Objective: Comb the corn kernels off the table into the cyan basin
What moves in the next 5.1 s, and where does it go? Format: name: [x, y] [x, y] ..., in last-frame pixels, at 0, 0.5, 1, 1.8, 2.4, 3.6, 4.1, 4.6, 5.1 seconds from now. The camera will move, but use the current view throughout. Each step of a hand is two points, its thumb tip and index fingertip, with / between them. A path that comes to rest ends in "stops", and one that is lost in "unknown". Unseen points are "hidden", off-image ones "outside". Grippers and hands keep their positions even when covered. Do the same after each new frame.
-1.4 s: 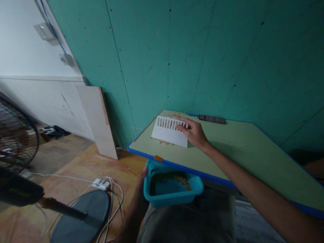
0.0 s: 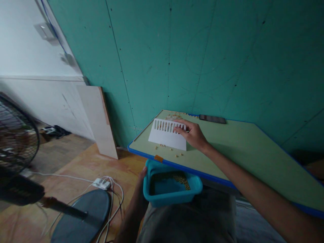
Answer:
white slotted plastic comb: [168, 134] [167, 134] [165, 137] [163, 139] [163, 140] [169, 130] [197, 123] [186, 126] [185, 127]
yellow corn kernels: [168, 149] [163, 152] [164, 152] [164, 155] [165, 156] hidden [181, 137] stops
right hand: [175, 128]/[173, 123] [175, 129]/[173, 122] [173, 131]/[170, 126] [171, 133]/[169, 127] [170, 134]/[168, 128] [178, 124]/[177, 119] [206, 113]/[206, 113] [194, 117]/[193, 115] [193, 117]/[191, 116]

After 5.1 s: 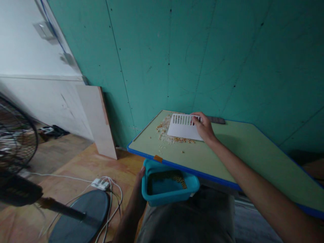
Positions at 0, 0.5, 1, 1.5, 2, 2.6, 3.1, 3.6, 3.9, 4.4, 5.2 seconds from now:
white slotted plastic comb: [185, 127] [183, 128] [188, 124] [193, 128] [194, 127] [190, 130] [185, 132] [186, 130] [184, 131] [182, 133] [181, 132]
yellow corn kernels: [181, 140] [180, 141] [181, 141] [181, 141] [181, 141] [182, 141] [179, 144] [182, 143] [183, 145] [186, 149] [186, 151]
right hand: [192, 117]/[191, 116] [191, 118]/[190, 117] [197, 114]/[197, 113] [204, 118]/[206, 120] [205, 119]/[206, 120] [200, 121]/[201, 122] [196, 121]/[197, 122] [197, 121]/[198, 121] [195, 122]/[196, 122] [192, 123]/[193, 123] [191, 124]/[192, 124]

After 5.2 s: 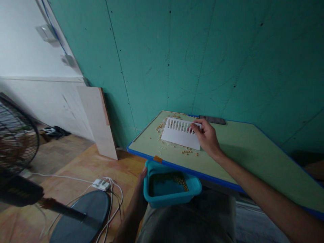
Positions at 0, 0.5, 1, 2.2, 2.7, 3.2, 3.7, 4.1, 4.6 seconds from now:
white slotted plastic comb: [181, 133] [180, 136] [179, 137] [177, 140] [176, 142] [176, 143] [176, 144] [174, 146] [175, 149]
cyan plastic basin: [171, 186] [171, 186] [171, 186] [172, 186] [174, 187] [173, 187] [174, 187] [180, 190] [180, 191]
yellow corn kernels: [186, 151] [186, 152] [186, 152] [185, 156] [185, 158] [186, 159] [186, 161] [187, 165] [189, 168]
left hand: [148, 166]/[158, 164] [148, 167]/[157, 164] [148, 166]/[157, 165] [148, 167]/[156, 163] [150, 168]/[157, 163] [150, 168]/[158, 163] [151, 168]/[159, 163] [154, 169]/[162, 163] [156, 169]/[163, 162]
right hand: [192, 124]/[192, 125] [189, 127]/[190, 127] [188, 127]/[189, 127] [186, 129]/[187, 129] [185, 131]/[186, 130] [184, 131]/[185, 131] [183, 132]/[185, 132] [181, 134]/[183, 133] [180, 134]/[178, 133]

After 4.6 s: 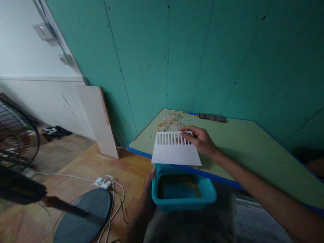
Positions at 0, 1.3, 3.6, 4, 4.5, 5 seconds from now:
white slotted plastic comb: [176, 148] [182, 126] [198, 139] [195, 145] [230, 120] [215, 132]
cyan plastic basin: [181, 189] [179, 187] [197, 196] [194, 192] [191, 190] [185, 188]
yellow corn kernels: [190, 167] [178, 141] stops
left hand: [157, 168]/[164, 161] [155, 168]/[163, 163] [165, 172]/[174, 168] [165, 171]/[173, 165] [163, 171]/[169, 164] [160, 169]/[168, 165]
right hand: [181, 133]/[179, 132] [196, 118]/[197, 121] [211, 128]/[212, 130] [206, 132]/[208, 136] [246, 113]/[249, 116] [224, 127]/[229, 127]

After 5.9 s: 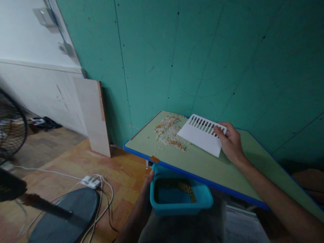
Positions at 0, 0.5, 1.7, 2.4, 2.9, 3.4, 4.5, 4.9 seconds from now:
white slotted plastic comb: [201, 134] [194, 134] [191, 136] [187, 139] [186, 141] [182, 145] [186, 144] [196, 144]
cyan plastic basin: [179, 191] [180, 192] [172, 190] stops
yellow corn kernels: [177, 144] [177, 144] [175, 151] [174, 154] [174, 156] [172, 162] [173, 151] [173, 147]
left hand: [155, 170]/[161, 165] [154, 173]/[161, 166] [148, 169]/[156, 165] stops
right hand: [213, 126]/[214, 125] [203, 124]/[203, 125] [198, 125]/[198, 124] [194, 127]/[193, 127] [193, 129]/[192, 128] [189, 132]/[188, 131] [192, 130]/[191, 129] [199, 130]/[198, 129]

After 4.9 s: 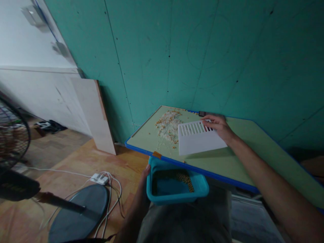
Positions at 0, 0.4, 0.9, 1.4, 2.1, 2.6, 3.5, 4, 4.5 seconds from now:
white slotted plastic comb: [200, 137] [201, 141] [201, 134] [203, 133] [192, 127] [171, 143] [170, 128] [175, 124] [176, 122]
right hand: [202, 123]/[201, 122] [202, 124]/[201, 123] [204, 120]/[204, 120] [206, 120]/[206, 119] [202, 118]/[204, 116] [180, 135]/[183, 131] [176, 121]/[179, 119] [181, 117]/[184, 115] [184, 114]/[185, 113]

